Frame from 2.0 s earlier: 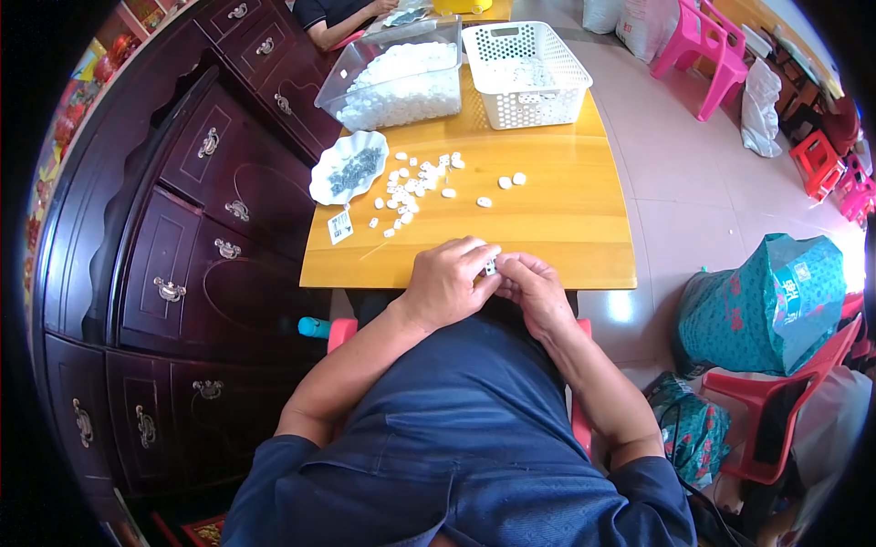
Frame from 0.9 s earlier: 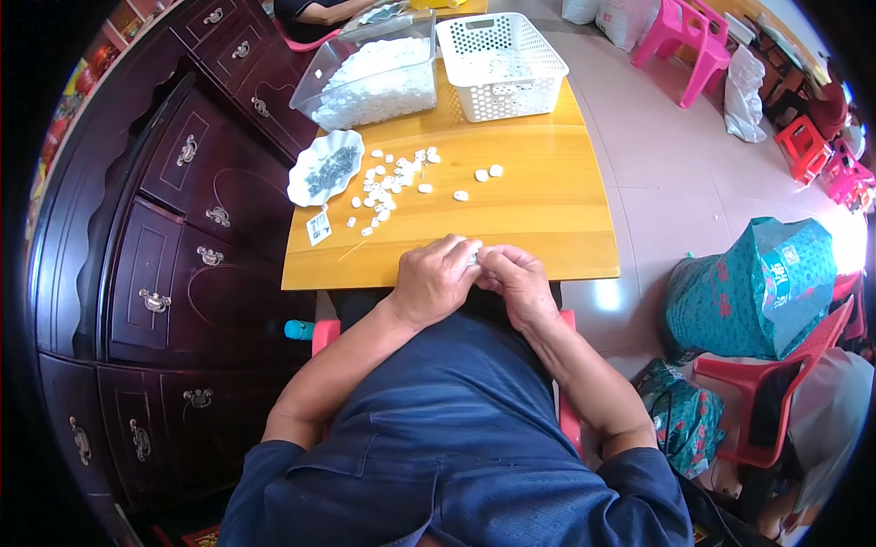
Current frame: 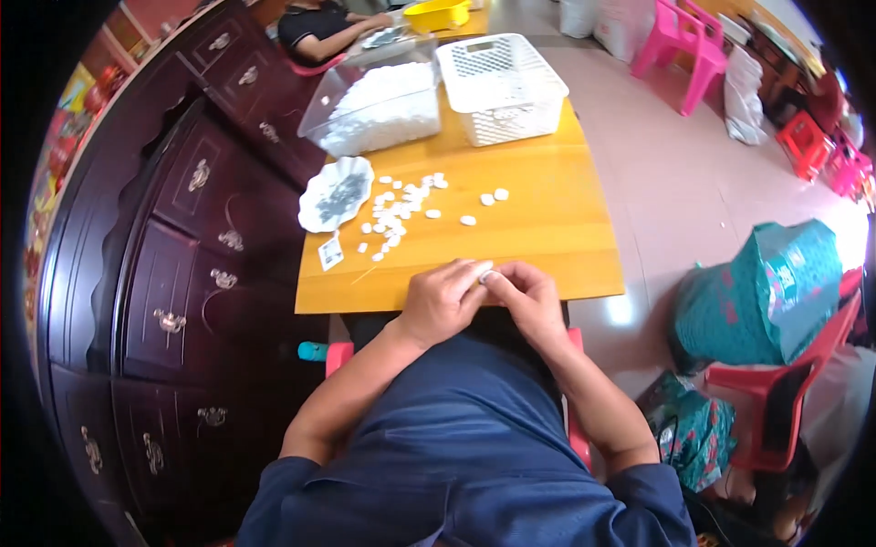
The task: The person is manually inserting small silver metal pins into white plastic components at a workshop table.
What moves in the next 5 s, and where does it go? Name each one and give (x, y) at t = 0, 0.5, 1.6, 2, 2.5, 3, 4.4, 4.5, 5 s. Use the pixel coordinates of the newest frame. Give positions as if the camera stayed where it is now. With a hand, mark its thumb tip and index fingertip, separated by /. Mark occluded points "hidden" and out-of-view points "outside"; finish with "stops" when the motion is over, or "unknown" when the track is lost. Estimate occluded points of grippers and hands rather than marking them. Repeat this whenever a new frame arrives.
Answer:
white plastic assembled component: (485, 276) hidden (512, 197) stops
left hand: (483, 282)/(484, 264) (418, 228)/(418, 201) (422, 247)/(423, 242) (422, 244)/(417, 243) (450, 272)/(448, 268) (447, 277)/(445, 275) (428, 268)/(425, 271) (432, 276)/(428, 279) (438, 281)/(434, 284)
right hand: (490, 273)/(486, 280) (525, 229)/(535, 229) (520, 223)/(530, 231) (491, 248)/(501, 256) (463, 263)/(460, 275) (462, 272)/(459, 281) (410, 207)/(409, 206) (398, 216)/(397, 216) (385, 242)/(383, 244)

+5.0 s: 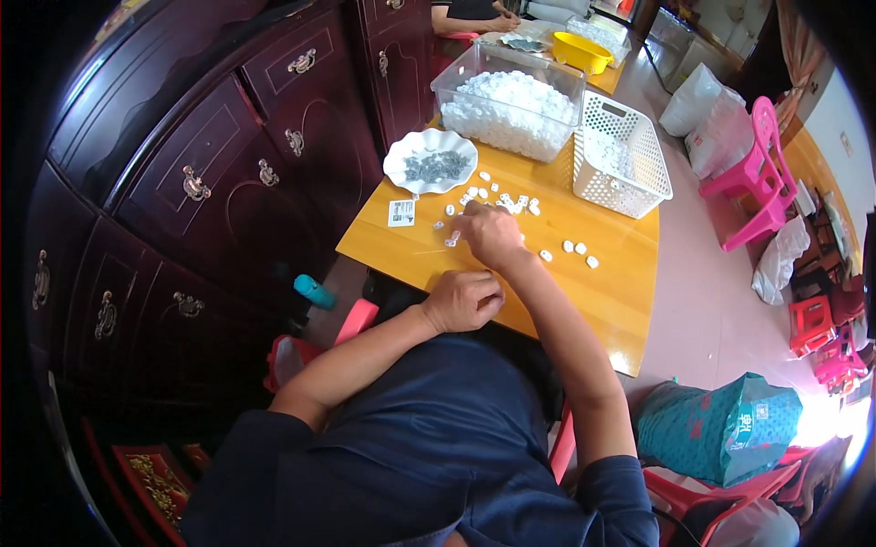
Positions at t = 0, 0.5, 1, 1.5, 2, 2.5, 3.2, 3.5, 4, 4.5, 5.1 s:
white oval plastic cap with holes: (518, 236) (518, 236) (518, 236) (518, 236) (518, 236) (518, 236) (518, 236) (518, 236) (518, 236) (518, 236) (499, 260)
small white plastic insert: hidden hidden hidden hidden (513, 287) (507, 286) (507, 287) (507, 288) (506, 288) (530, 278) (529, 278)
left hand: (499, 296)/(494, 296) (498, 295)/(493, 292) (500, 296)/(493, 294) (501, 274)/(497, 276) stops
right hand: (461, 234)/(457, 234) (457, 229)/(455, 229) (495, 234)/(497, 233) (532, 280)/(531, 276) (519, 286)/(520, 278) (515, 286)/(516, 277) (513, 287)/(518, 279) (513, 287)/(519, 279) (512, 287)/(520, 279) (533, 278)/(542, 274) (534, 278)/(542, 273)

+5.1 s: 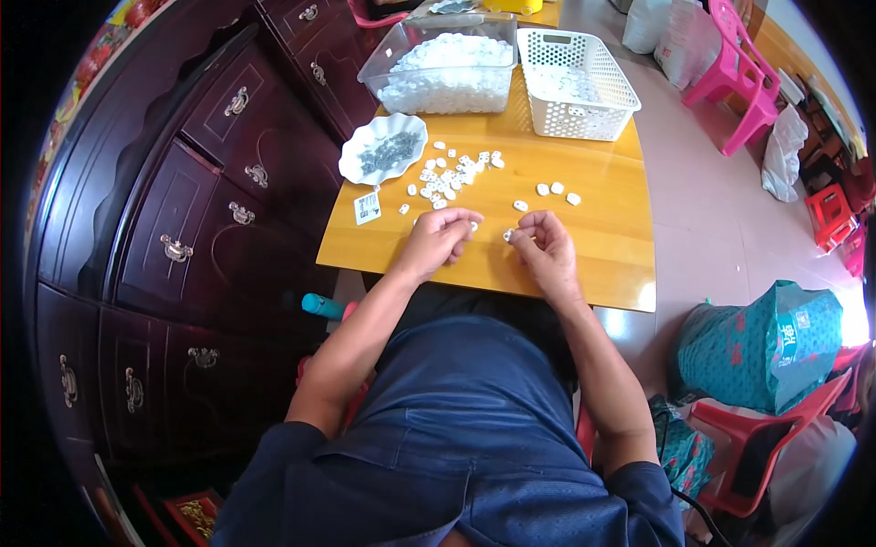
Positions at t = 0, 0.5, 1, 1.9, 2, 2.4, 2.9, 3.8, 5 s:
white oval plastic cap with holes: (472, 226) (477, 237) (480, 242) (481, 244) stops
small white plastic insert: (508, 235) (501, 241) (494, 248) stops
left hand: (469, 225)/(478, 221) (481, 248)/(481, 232) (484, 253)/(485, 236) (485, 255)/(486, 238) (485, 256)/(488, 239) (487, 258)/(492, 242) (488, 258)/(493, 243) (490, 261)/(486, 239) (491, 259)/(489, 236)
right hand: (513, 234)/(520, 226) (507, 240)/(515, 231) (498, 248)/(505, 238) (498, 251)/(503, 243) (497, 252)/(503, 244) (496, 252)/(500, 245) (494, 253)/(491, 249) (497, 242)/(489, 252) (498, 238)/(491, 252)

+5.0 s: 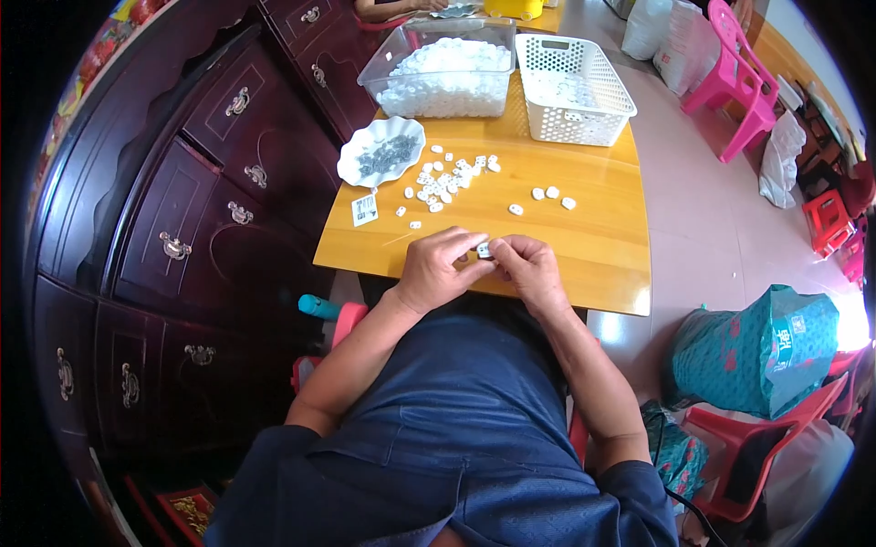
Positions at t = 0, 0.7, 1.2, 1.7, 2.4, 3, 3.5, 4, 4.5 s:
white oval plastic cap with holes: (483, 250) (581, 220) stops
white oval plastic cap with holes: (516, 209) (517, 210) hidden hidden (534, 234) stops
small white plastic insert: (485, 253) (581, 220) stops
small white plastic insert: (415, 224) (415, 224) (415, 224) (415, 224) (415, 224) (413, 225) (447, 229) (489, 233) (483, 260)
left hand: (487, 262)/(485, 239) (515, 222)/(515, 208) (507, 244)/(502, 242) (457, 218)/(453, 200) (464, 264)/(461, 246) (463, 289)/(463, 273) (461, 291)/(461, 279) (458, 289)/(459, 281) (454, 266)/(453, 266)
right hand: (494, 241)/(487, 255) (576, 219)/(581, 213) (516, 232)/(511, 238) (529, 238)/(529, 236) (520, 229)/(524, 223) (421, 223)/(423, 216) (426, 220)/(430, 217) (491, 233)/(492, 227) (490, 259)/(488, 257)

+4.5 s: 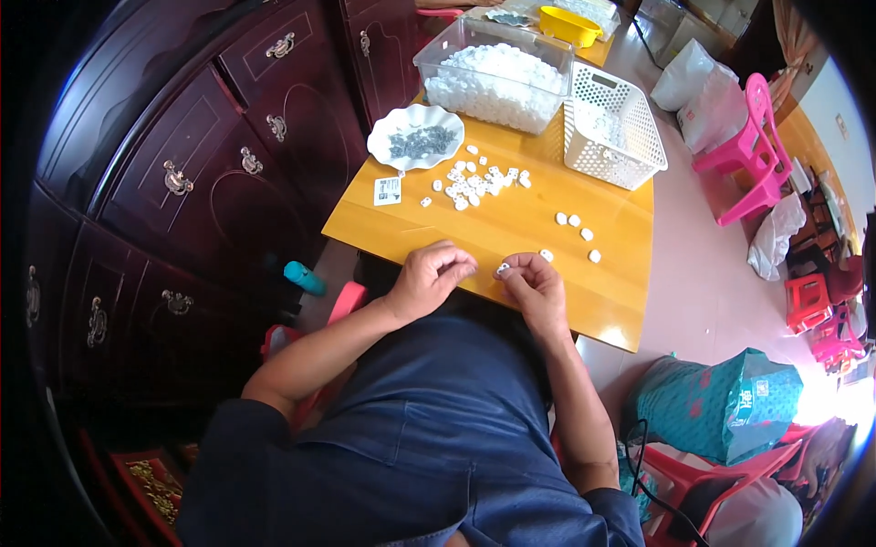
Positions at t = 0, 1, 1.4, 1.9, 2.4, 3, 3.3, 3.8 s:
left hand: (471, 268)/(470, 268) (482, 261)/(482, 266) (480, 262)/(481, 263) (479, 256)/(483, 260) (471, 255)/(471, 254) (471, 245)/(466, 244) (476, 241)/(478, 242) (486, 247)/(488, 250)
right hand: (507, 270)/(504, 268) (492, 276)/(494, 271) (489, 274)/(493, 272) (491, 269)/(495, 267) (508, 260)/(511, 259) (510, 262)/(513, 261) (507, 263)/(509, 262) (500, 267)/(503, 264)

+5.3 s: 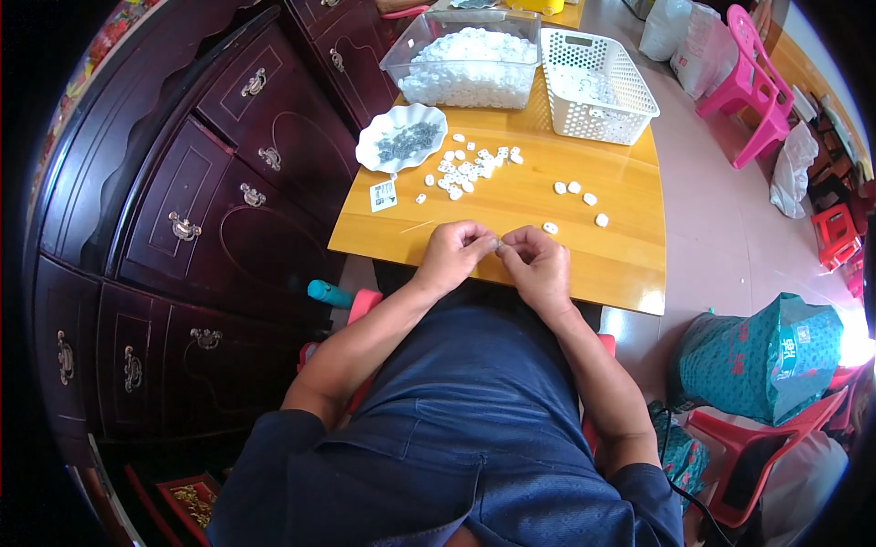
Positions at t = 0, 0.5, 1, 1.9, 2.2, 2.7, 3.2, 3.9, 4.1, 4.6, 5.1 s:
white oval plastic cap with holes: (550, 227) (550, 227) (550, 227) (550, 227) (550, 227) hidden hidden hidden hidden (509, 224) (492, 226)
small white plastic insert: (500, 246) (502, 246) (525, 237) (567, 219) (559, 220) (547, 227) (550, 223) (583, 214) (570, 215) (544, 226) (545, 228)
left hand: (495, 240)/(495, 244) (491, 241)/(495, 239) (492, 245)/(490, 248) (524, 232)/(534, 208) (542, 213)/(543, 206) (539, 217)/(537, 222) (538, 218)/(537, 220) (550, 227)/(547, 218) (531, 217)/(529, 212) (512, 230)/(513, 220) (493, 229)/(497, 223)
right hand: (502, 246)/(506, 246) (505, 249)/(506, 248) (501, 252)/(503, 250) (569, 221)/(571, 217) (561, 223)/(563, 219) (549, 230)/(550, 226) (552, 228)/(553, 224) (587, 214)/(587, 211) (574, 218)/(574, 214) (549, 229)/(549, 224) (549, 230)/(551, 225)

